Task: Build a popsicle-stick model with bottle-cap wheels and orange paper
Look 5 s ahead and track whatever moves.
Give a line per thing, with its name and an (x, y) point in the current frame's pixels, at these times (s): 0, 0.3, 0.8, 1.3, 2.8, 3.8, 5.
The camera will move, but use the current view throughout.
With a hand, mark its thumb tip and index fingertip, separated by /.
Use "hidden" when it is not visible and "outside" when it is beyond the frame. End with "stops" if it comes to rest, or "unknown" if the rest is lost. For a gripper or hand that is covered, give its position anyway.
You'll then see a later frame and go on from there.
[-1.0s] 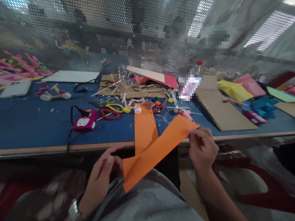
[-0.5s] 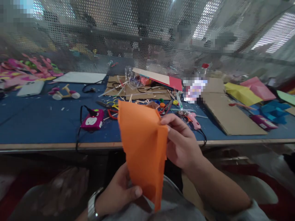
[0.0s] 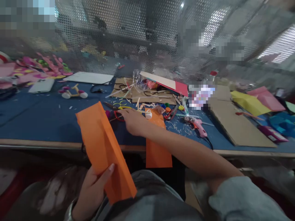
orange paper strip with folded edge: (105, 152) (106, 151) (97, 134) (155, 112) (154, 120) (126, 142) (137, 106)
scissors with red and yellow handles: (115, 113) (113, 113) (123, 122) (190, 139) (180, 132) (180, 129) (180, 129)
left hand: (115, 163)/(114, 159) (115, 162)/(114, 156) (118, 165)/(117, 160) (160, 126)/(157, 124) (159, 135)/(155, 130) (150, 148)/(149, 141) (167, 117)/(166, 113)
right hand: (127, 120)/(118, 113) (117, 118)/(118, 111) (127, 128)/(123, 113) (201, 144)/(182, 137) (182, 137)/(179, 125) (174, 139)/(173, 138) (170, 108)/(169, 99)

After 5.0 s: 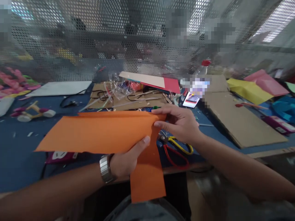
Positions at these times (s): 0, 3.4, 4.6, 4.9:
orange paper strip with folded edge: (104, 131) (113, 143) (113, 170) (111, 172)
left hand: (150, 138)/(152, 128) (64, 133)/(72, 127) (148, 147)/(144, 146) (148, 151)/(141, 149)
right hand: (153, 125)/(151, 112) (167, 114)/(165, 112) (149, 136)/(145, 135) (148, 143)/(141, 138)

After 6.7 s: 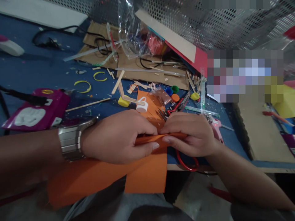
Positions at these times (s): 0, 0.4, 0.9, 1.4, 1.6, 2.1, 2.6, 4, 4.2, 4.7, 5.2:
orange paper strip with folded edge: (106, 171) (104, 172) (103, 178) (101, 178) (109, 178) (114, 174) (125, 173) (263, 104) (245, 118) (242, 113) (164, 113)
left hand: (157, 143)/(138, 146) (157, 142)/(137, 146) (159, 141)/(136, 143) (156, 138)/(133, 140) (155, 139)/(132, 141) (156, 138)/(131, 141) (161, 132)/(151, 138) (157, 125)/(182, 69) (154, 136)/(178, 88) (158, 118)/(152, 127) (162, 112)/(147, 127)
right hand: (162, 140)/(160, 139) (162, 138)/(161, 140) (163, 137)/(162, 141) (164, 132)/(167, 135) (164, 131)/(168, 134) (165, 121)/(169, 127) (168, 116)/(171, 121) unknown

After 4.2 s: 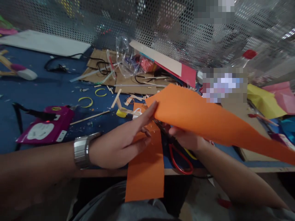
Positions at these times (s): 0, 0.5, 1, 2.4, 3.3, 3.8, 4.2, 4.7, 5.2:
orange paper strip with folded edge: (214, 122) (212, 117) (155, 121) (172, 83) (80, 108) (129, 100) (131, 106) (172, 98) (165, 105)
left hand: (148, 141)/(163, 101) (151, 125)/(146, 133) (152, 120)/(141, 133) (156, 121)/(150, 129) unknown
right hand: (165, 132)/(157, 121) (169, 143)/(165, 132) (168, 140)/(164, 140) (154, 145)/(153, 137) (159, 134)/(159, 128) (177, 124)/(176, 124) (167, 127)/(166, 130) (184, 109)/(180, 118) unknown

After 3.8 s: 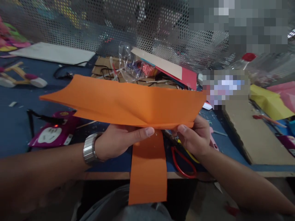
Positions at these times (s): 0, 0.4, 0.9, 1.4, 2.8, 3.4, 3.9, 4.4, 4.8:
orange paper strip with folded edge: (131, 104) (134, 110) (173, 101) (167, 109) (155, 109) (155, 110) (180, 107) (185, 106) (195, 116)
left hand: (154, 130)/(158, 119) (159, 136)/(164, 128) (156, 145)/(156, 130) (144, 125)/(152, 118) (152, 132)/(161, 128) (148, 128)/(155, 126) (145, 120)/(146, 115) (145, 117)/(142, 114) (152, 131)/(153, 129)
right hand: (179, 127)/(177, 126) (168, 130)/(168, 133) (185, 112)/(182, 121) unknown

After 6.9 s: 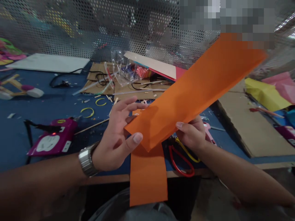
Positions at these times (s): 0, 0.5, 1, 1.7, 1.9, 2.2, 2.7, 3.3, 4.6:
orange paper strip with folded edge: (194, 92) (168, 110) (141, 129) (146, 135) (149, 148) (153, 154) (154, 148) (164, 159) (161, 160)
left hand: (144, 133)/(141, 101) (143, 136)/(154, 113) (145, 130)/(153, 126) (146, 125)/(151, 128) (148, 130)/(152, 135) (153, 134)/(159, 129) (150, 131)/(156, 124) (146, 119)/(142, 119) (149, 121)/(143, 129)
right hand: (174, 123)/(173, 124) (167, 127)/(166, 111) (156, 130)/(155, 130) (155, 126)/(161, 127) (163, 118)/(158, 121) (159, 129)/(156, 125) (154, 137)/(159, 130) (159, 147)/(157, 140) (156, 147)/(174, 147)

